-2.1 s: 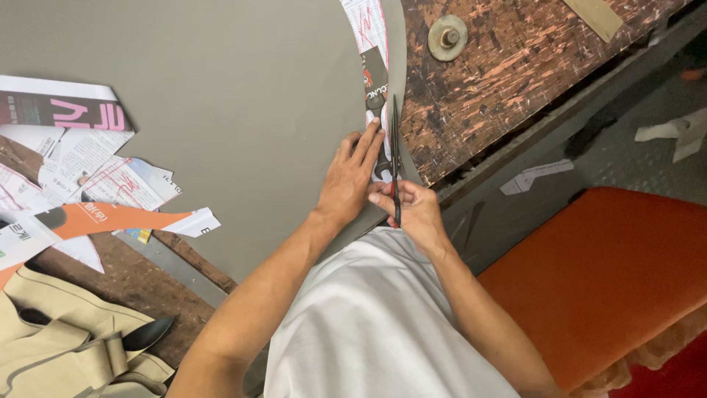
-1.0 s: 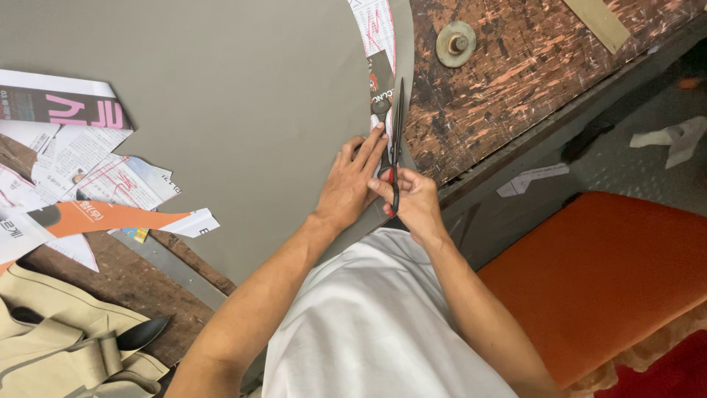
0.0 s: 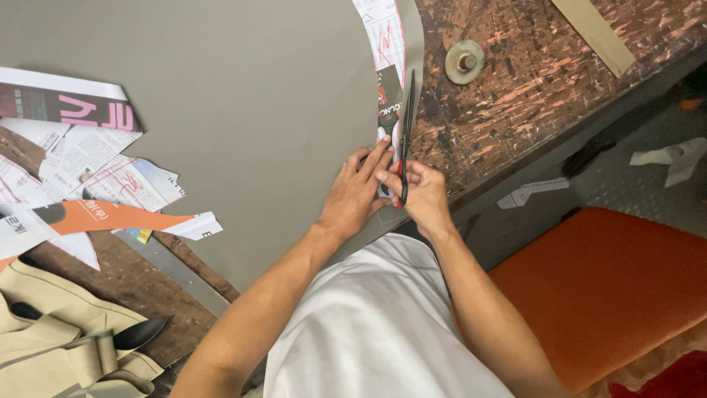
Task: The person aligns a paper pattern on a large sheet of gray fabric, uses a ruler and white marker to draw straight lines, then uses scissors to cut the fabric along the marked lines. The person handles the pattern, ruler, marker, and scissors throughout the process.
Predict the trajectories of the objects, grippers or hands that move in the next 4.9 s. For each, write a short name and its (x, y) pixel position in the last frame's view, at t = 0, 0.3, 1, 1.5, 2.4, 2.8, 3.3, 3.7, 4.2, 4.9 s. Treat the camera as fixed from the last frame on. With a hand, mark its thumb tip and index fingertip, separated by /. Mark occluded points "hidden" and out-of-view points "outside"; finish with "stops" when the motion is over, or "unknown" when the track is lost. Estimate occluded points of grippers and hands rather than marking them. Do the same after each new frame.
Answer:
black scissors with red-trimmed handles: (407, 142) (410, 129) (411, 132) (413, 127) (422, 88) (424, 74) (427, 63) (429, 57) (428, 44) (427, 25)
left hand: (386, 206)/(390, 150) (385, 206)/(390, 151) (387, 100)/(386, 29) (390, 107)/(385, 28) (390, 103)/(388, 25) (391, 102)/(388, 23) (391, 102)/(387, 22) (390, 102)/(387, 23) (391, 102)/(387, 22) (391, 100)/(387, 17)
right hand: (380, 173)/(389, 171) (385, 163)/(393, 163) (387, 170)/(396, 166) (392, 163)/(402, 159) (405, 133)/(416, 127) (410, 122)/(421, 116) (414, 112)/(425, 105) (419, 107)/(429, 99) (420, 96)/(430, 87) (423, 77)/(434, 68)

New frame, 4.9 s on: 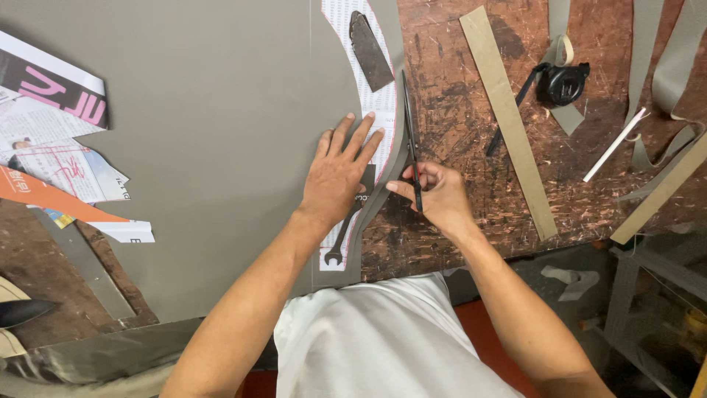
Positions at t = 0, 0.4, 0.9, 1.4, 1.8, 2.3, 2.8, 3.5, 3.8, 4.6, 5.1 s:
black scissors with red-trimmed handles: (412, 146) (414, 140) (415, 126) (415, 113) (415, 97) (411, 78) (411, 61) (412, 38) (407, 21) outside outside
left hand: (359, 191)/(381, 130) (360, 191)/(380, 131) (362, 193)/(380, 130) (362, 192)/(381, 130) (364, 192)/(381, 130) (364, 191)/(381, 129) (356, 185)/(381, 129) (354, 189)/(379, 129) (356, 192)/(380, 128) (352, 187)/(380, 127) (347, 183)/(378, 127)
right hand: (392, 187)/(405, 180) (394, 182)/(405, 175) (395, 172)/(407, 165) (399, 161)/(412, 151) (400, 147)/(412, 139) (401, 133)/(414, 122) (404, 117)/(415, 105) (410, 94)/(420, 81) (412, 79)/(423, 66) (422, 57)/(428, 36) (420, 41)/(427, 18)

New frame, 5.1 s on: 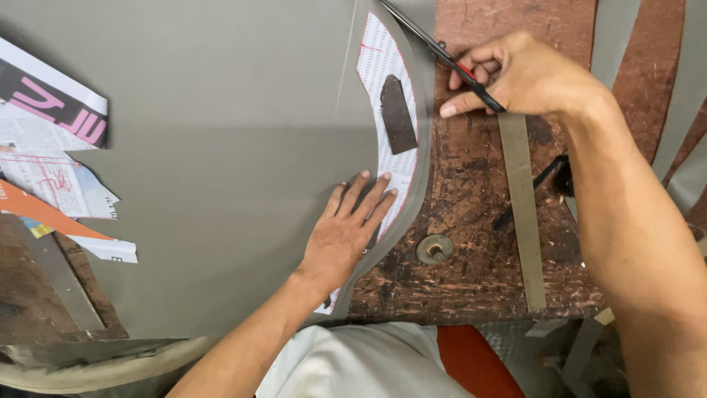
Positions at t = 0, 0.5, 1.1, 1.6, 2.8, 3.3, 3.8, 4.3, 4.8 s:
black scissors with red-trimmed handles: (444, 55) (462, 108) (395, 371) (389, 345) (387, 320) (384, 319) (385, 319) (383, 322) (378, 324)
left hand: (348, 237)/(391, 190) (355, 243)/(393, 193) (330, 271)/(335, 242) (298, 351)/(299, 339) (308, 344)/(313, 327) (308, 346)/(312, 327) (307, 346)/(311, 327) (306, 345)/(309, 328) (304, 346)/(305, 330)
right hand: (449, 117)/(460, 93) (448, 158)/(467, 141) (376, 369)/(385, 355) (391, 385)/(395, 360) (405, 360)/(407, 329) (404, 358)/(408, 331) (404, 359)/(407, 330) (400, 361)/(404, 334) (394, 364)/(398, 337)

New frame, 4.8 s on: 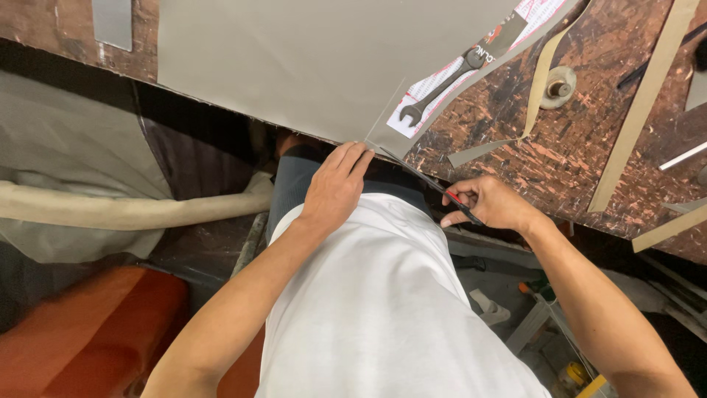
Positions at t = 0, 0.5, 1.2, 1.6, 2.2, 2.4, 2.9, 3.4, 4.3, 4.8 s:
black scissors with red-trimmed handles: (433, 185) (427, 181) (415, 185) (365, 212) (319, 209) (321, 199) (319, 199) (323, 188) (336, 172) (342, 164)
large gray fabric sheet: (304, 55) (304, 55) (304, 55) (304, 55) (304, 55) (304, 55) (304, 55) outside stops
left hand: (355, 176)/(368, 151) (356, 175)/(366, 154) (350, 171)/(363, 155) (339, 130)/(351, 120) (332, 133)/(345, 122) (333, 133)/(345, 122) (333, 132)/(345, 122) (332, 135)/(343, 122) (329, 138)/(342, 123) (329, 137)/(331, 132)
right hand: (443, 226)/(448, 206) (437, 221)/(442, 202) (422, 227)/(427, 207) (350, 244)/(355, 231) (284, 231)/(298, 217) (283, 220)/(298, 210) (281, 219)/(296, 216) (285, 206)/(301, 206) (297, 190)/(312, 192) (304, 180)/(320, 182)

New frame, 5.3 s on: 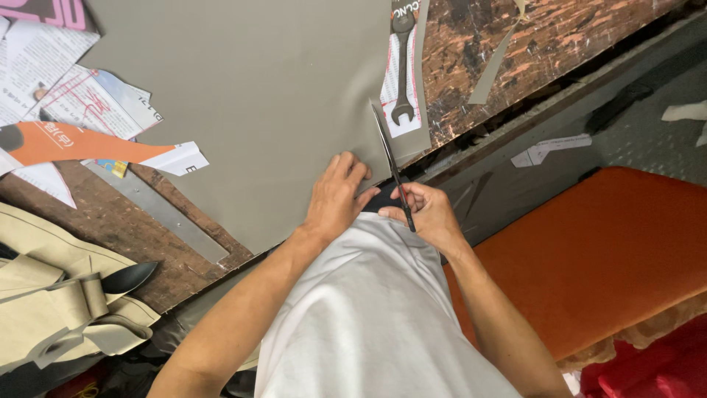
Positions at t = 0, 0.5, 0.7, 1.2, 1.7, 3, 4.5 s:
black scissors with red-trimmed handles: (394, 171) (393, 167) (426, 176) (402, 194) (356, 174) (354, 166) (362, 145)
large gray fabric sheet: (263, 91) (265, 86) (266, 86) (262, 77) (248, 71) (245, 50) (243, 50)
left hand: (374, 193)/(367, 176) (376, 188)/(367, 173) (389, 175)/(395, 141) (362, 173)/(369, 135) (341, 163)/(358, 106) (339, 160)/(357, 102) (328, 164)/(355, 108)
right hand: (380, 212)/(394, 203) (382, 214)/(393, 201) (405, 218)/(413, 203) (387, 234)/(394, 222) (331, 212)/(339, 206) (325, 202)/(334, 197) (331, 185)/(342, 180)

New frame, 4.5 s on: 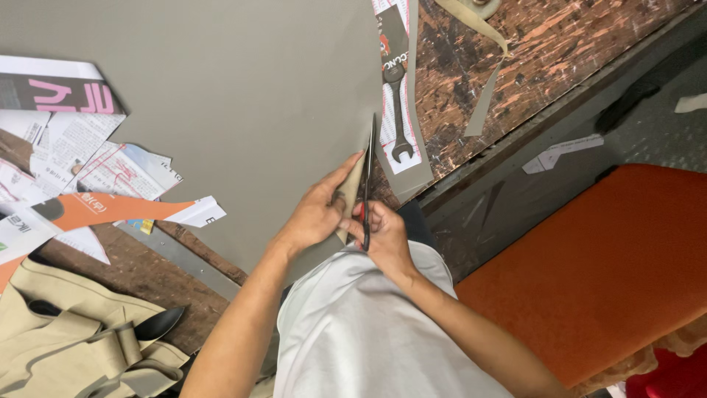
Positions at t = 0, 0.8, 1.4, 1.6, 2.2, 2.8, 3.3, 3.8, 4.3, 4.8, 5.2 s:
black scissors with red-trimmed handles: (368, 182) (371, 170) (375, 159) (375, 152) (378, 143) (381, 132) (383, 121) (385, 107) (385, 94) (388, 79) (386, 64)
large gray fabric sheet: (252, 111) (250, 106) (247, 100) (246, 98) (245, 92) (241, 91) (239, 89) (239, 88) (238, 81) stops
left hand: (337, 205)/(359, 151) (338, 201)/(359, 152) (340, 202)/(357, 152) (339, 203)/(357, 152) (340, 206)/(359, 150) (345, 206)/(361, 148) (345, 206)/(359, 148) (349, 205)/(357, 150) (350, 208)/(359, 148) stops
right hand: (342, 223)/(352, 217) (347, 212)/(359, 207) (351, 201)/(362, 195) (351, 196)/(364, 190) (356, 190)/(368, 184) (361, 179)/(375, 173) (363, 167)/(376, 162) (365, 155)/(380, 150) (368, 145)/(382, 139) (373, 131)/(385, 126) (374, 119)/(386, 113)

